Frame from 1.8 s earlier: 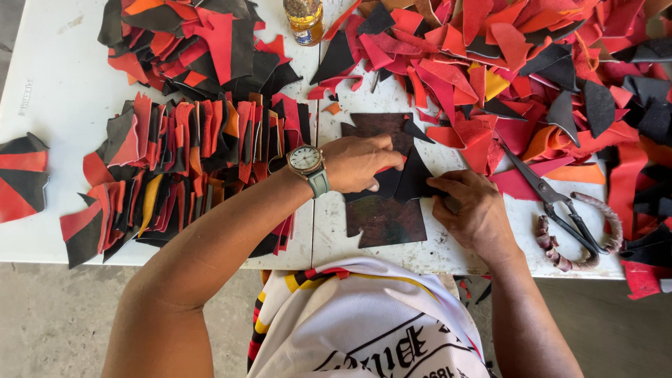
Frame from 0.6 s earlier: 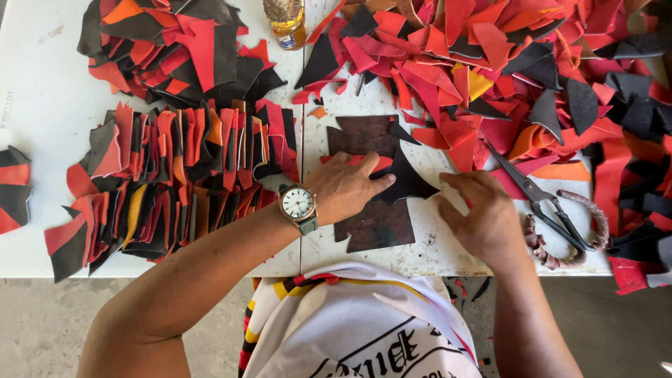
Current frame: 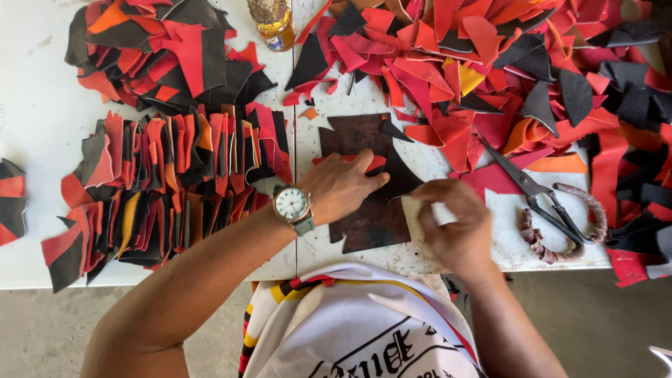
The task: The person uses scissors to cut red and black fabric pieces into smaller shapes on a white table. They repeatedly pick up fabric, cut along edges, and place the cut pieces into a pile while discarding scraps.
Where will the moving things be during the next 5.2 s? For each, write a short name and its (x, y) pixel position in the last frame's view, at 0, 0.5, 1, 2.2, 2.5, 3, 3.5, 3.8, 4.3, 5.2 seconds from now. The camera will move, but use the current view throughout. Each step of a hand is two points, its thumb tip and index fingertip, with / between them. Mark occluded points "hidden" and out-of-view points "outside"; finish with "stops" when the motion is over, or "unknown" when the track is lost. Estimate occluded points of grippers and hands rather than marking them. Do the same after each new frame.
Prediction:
pointed black fabric piece: (399, 176) (399, 176) (399, 176) (395, 170) (393, 171) (636, 90) hidden hidden hidden hidden
rounded black fabric piece: hidden hidden hidden hidden hidden hidden hidden (574, 90) (598, 61) (473, 123)
left hand: (363, 189)/(384, 179) (349, 180)/(386, 179) (353, 188)/(390, 178) (348, 179)/(379, 181) (350, 182)/(374, 180) (352, 189)/(371, 172) stops
right hand: (424, 204)/(419, 195) (467, 186)/(471, 171) (430, 197)/(435, 177) (389, 189)/(405, 164) (386, 187)/(401, 163) (631, 98)/(653, 75) (638, 87)/(671, 76) (569, 93)/(589, 63) (606, 72)/(613, 60) (483, 126)/(477, 107)

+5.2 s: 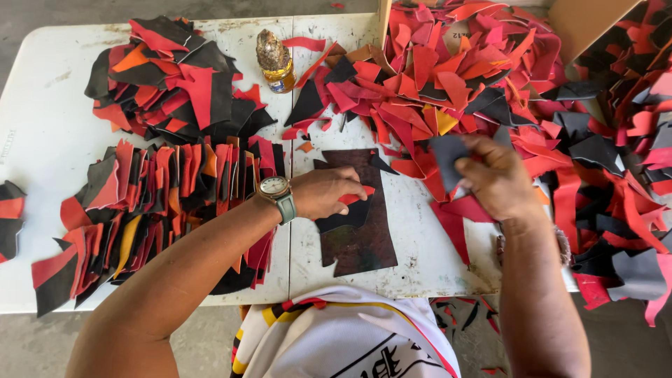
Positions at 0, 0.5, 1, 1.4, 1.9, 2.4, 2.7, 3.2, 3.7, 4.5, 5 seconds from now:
dark brown notched template: (356, 212) (356, 212) (356, 212) (356, 212) (356, 212) (356, 212) (356, 212) (356, 212) (356, 212) (358, 209) (378, 214)
red and black fabric patch: (345, 208) (343, 208) (344, 208) (343, 207) (343, 206) (343, 208) (343, 208) (344, 209) (344, 209) (345, 205) (370, 226)
rounded black fabric piece: (449, 160) (378, 206) (379, 205) (379, 204) (396, 215) (378, 210) (377, 211) (378, 208) (378, 208) (379, 198) (378, 187)
left hand: (346, 215)/(361, 199) (345, 215)/(361, 199) (346, 216)/(362, 200) (345, 215)/(360, 200) (346, 215)/(362, 199) (345, 215)/(360, 200) (343, 213)/(365, 204) (342, 211)/(367, 203) (344, 213)/(363, 197) (348, 215)/(367, 201) (375, 219)/(368, 203)
right hand: (459, 163)/(453, 146) (389, 211)/(394, 192) (392, 207)/(396, 193) (391, 206)/(395, 195) (411, 216)/(411, 197) (392, 209)/(396, 198) (389, 210)/(397, 196) (398, 235)/(412, 213) (379, 230)/(393, 194) (345, 276)/(342, 259) (432, 254)/(420, 243)

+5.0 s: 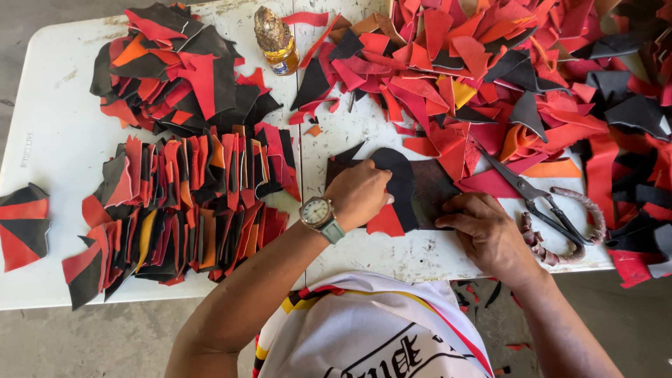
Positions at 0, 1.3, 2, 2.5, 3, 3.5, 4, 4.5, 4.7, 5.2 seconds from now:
left hand: (392, 200)/(383, 184) (374, 206)/(376, 168) stops
right hand: (454, 234)/(440, 223) (428, 216)/(431, 195) (459, 229)/(457, 213) (460, 228)/(458, 213) (459, 230)/(457, 214) (460, 229)/(458, 214) (459, 228)/(456, 212) (458, 229)/(456, 212) (460, 230)/(458, 214) (471, 155)/(452, 112)

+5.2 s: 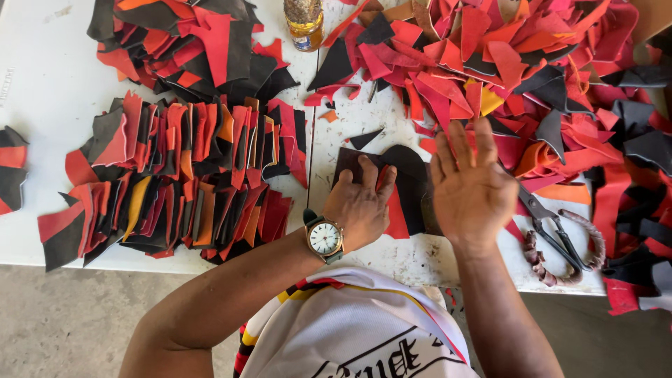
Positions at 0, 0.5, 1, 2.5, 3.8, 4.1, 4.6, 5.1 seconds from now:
dark brown notched template: (397, 193) (397, 193) (397, 193) (397, 193) (397, 193) (372, 215) (381, 214) (387, 192)
red and black fabric patch: (397, 207) (397, 207) (397, 207) (350, 183) (382, 182) (371, 196) (374, 200) (377, 201)
rounded black fabric piece: (406, 163) (406, 163) (406, 163) (601, 139) hidden hidden hidden hidden
left hand: (384, 205)/(391, 165) (370, 137)/(381, 112) (380, 150)/(371, 118) (348, 155)/(350, 151) (372, 173)/(383, 155) (361, 188)/(374, 169) (364, 187)/(385, 174) (369, 186)/(394, 178)
right hand: (495, 171)/(479, 121) (463, 166)/(463, 128) (450, 165)/(449, 129) (611, 150)/(627, 141) (460, 228)/(460, 190) (398, 265)/(408, 233) (385, 266)/(410, 219) (374, 248)/(414, 212)

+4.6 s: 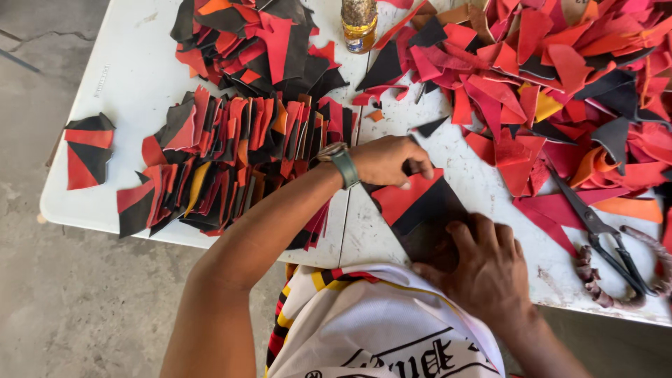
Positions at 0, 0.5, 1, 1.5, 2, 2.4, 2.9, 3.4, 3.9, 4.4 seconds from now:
dark brown notched template: (420, 215) (428, 194) (410, 187) stops
left hand: (404, 187)/(427, 176) (410, 186)/(436, 180) (402, 187)/(428, 190) (415, 203)/(414, 203) (412, 228)/(422, 198) (413, 222)/(423, 197) stops
right hand: (421, 267)/(451, 222) (410, 249)/(455, 216) (419, 255)/(451, 209) (422, 255)/(434, 221) (433, 259)/(439, 235) outside outside outside outside (671, 134)/outside

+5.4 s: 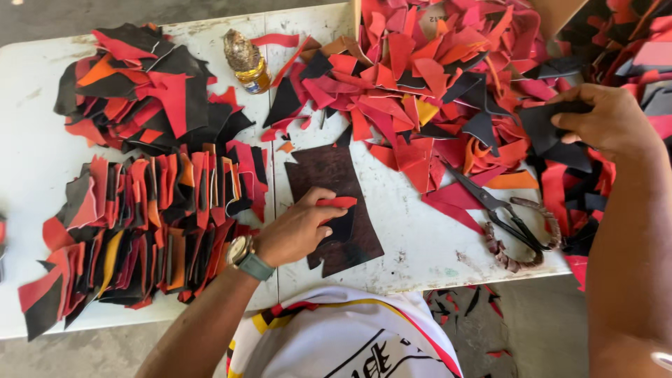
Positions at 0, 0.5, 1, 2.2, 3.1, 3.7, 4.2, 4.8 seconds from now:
dark gray fabric scrap: hidden hidden hidden (566, 115) (602, 118) hidden hidden hidden
right hand: (555, 120)/(552, 106) (573, 91)/(581, 84) (596, 119)/(615, 116) (581, 119)/(593, 102) (623, 109)/(636, 90) (578, 140)/(580, 131) (574, 136)/(569, 124) (484, 104)/(498, 97)

